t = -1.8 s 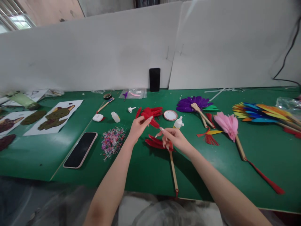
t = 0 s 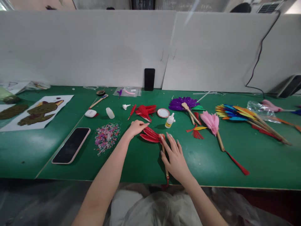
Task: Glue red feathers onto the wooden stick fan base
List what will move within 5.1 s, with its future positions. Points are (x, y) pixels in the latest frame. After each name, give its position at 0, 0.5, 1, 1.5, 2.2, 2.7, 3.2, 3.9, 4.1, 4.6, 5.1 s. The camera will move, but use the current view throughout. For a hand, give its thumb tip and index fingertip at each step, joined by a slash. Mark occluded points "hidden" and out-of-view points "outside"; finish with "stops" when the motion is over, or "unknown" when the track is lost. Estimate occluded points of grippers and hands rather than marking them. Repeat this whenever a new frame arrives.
left hand: (151, 124)/(146, 131) (151, 130)/(143, 135) (149, 133)/(141, 136) (150, 128)/(144, 133) (151, 128)/(146, 133) (150, 127)/(145, 133) (151, 131)/(142, 135) (151, 131)/(149, 133) (152, 132)/(149, 133) (151, 135)/(145, 135) (152, 129)/(146, 132)

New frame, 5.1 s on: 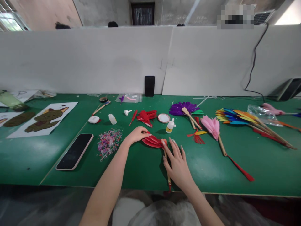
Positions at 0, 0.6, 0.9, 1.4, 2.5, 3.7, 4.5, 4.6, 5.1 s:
red feather: (134, 117) (134, 117) (132, 116) (155, 115) (168, 126) (167, 127) (158, 147) stops
left hand: (154, 134)/(148, 138) (133, 121)/(130, 119) (135, 123)/(132, 123) (149, 123)/(149, 127) (156, 123)/(154, 124) (150, 122)/(149, 118) (154, 134)/(157, 127) (154, 133)/(156, 126) (155, 130)/(157, 124)
right hand: (166, 157)/(163, 142) (165, 156)/(162, 141) (162, 154)/(158, 140) (157, 119)/(156, 132) (161, 125)/(158, 134) (155, 131)/(154, 129) (152, 136)/(155, 143) (153, 135)/(156, 142) (154, 135)/(157, 141)

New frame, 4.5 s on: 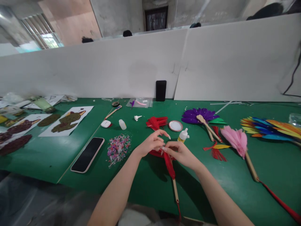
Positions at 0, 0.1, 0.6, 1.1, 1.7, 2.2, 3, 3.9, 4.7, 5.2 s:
red feather: (168, 163) (169, 162) (170, 163) (168, 168) (161, 160) (167, 160) (138, 134) (164, 135) (168, 139) (168, 140)
left hand: (164, 145)/(167, 137) (165, 144)/(167, 136) (166, 141)/(167, 134) (167, 140)/(171, 131) (165, 139)/(168, 130) (165, 138)/(165, 127) (128, 120)/(129, 115) (155, 128)/(156, 126) (161, 132)/(159, 135) (159, 132)/(159, 135)
right hand: (162, 148)/(165, 156) (163, 146)/(166, 154) (165, 146)/(168, 153) (164, 145)/(165, 153) (161, 146)/(163, 151) (163, 145)/(165, 151) (139, 143)/(140, 147) (158, 131)/(156, 135) (164, 137)/(163, 139) (164, 137)/(162, 140)

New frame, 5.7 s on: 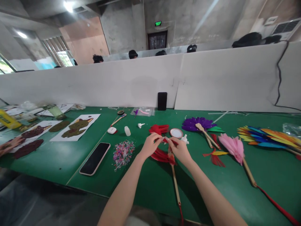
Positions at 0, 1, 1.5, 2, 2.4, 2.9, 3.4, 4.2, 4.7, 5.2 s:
left hand: (163, 138)/(164, 141) (159, 133)/(158, 133) (162, 135)/(162, 133) (164, 140)/(162, 138) (163, 139)/(161, 138) (163, 139)/(163, 140) (159, 138)/(162, 139) (163, 139)/(163, 140) (160, 137)/(162, 139) (165, 142)/(163, 144)
right hand: (167, 139)/(166, 144) (163, 144)/(161, 143) (163, 144)/(160, 144) (165, 143)/(163, 144) (164, 143)/(163, 145) (164, 144)/(163, 145) (163, 144)/(163, 146) (164, 143)/(163, 144) (163, 143)/(163, 145) (166, 140)/(167, 142)

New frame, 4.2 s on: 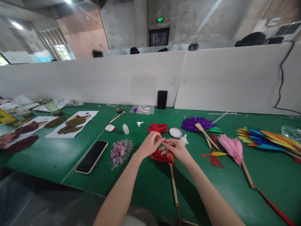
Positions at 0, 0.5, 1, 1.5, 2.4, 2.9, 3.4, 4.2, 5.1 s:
red feather: (170, 144) (168, 144) (170, 142) (168, 142) (166, 141) stops
left hand: (162, 139)/(162, 140) (159, 137)/(161, 138) (164, 142)/(162, 143) (164, 139)/(163, 143) (143, 129)/(140, 136) (157, 133)/(156, 135) (161, 135)/(159, 138) stops
right hand: (163, 143)/(161, 144) (163, 143)/(162, 145) (165, 140)/(166, 141) (166, 138)/(166, 135) (167, 138)/(166, 135) stops

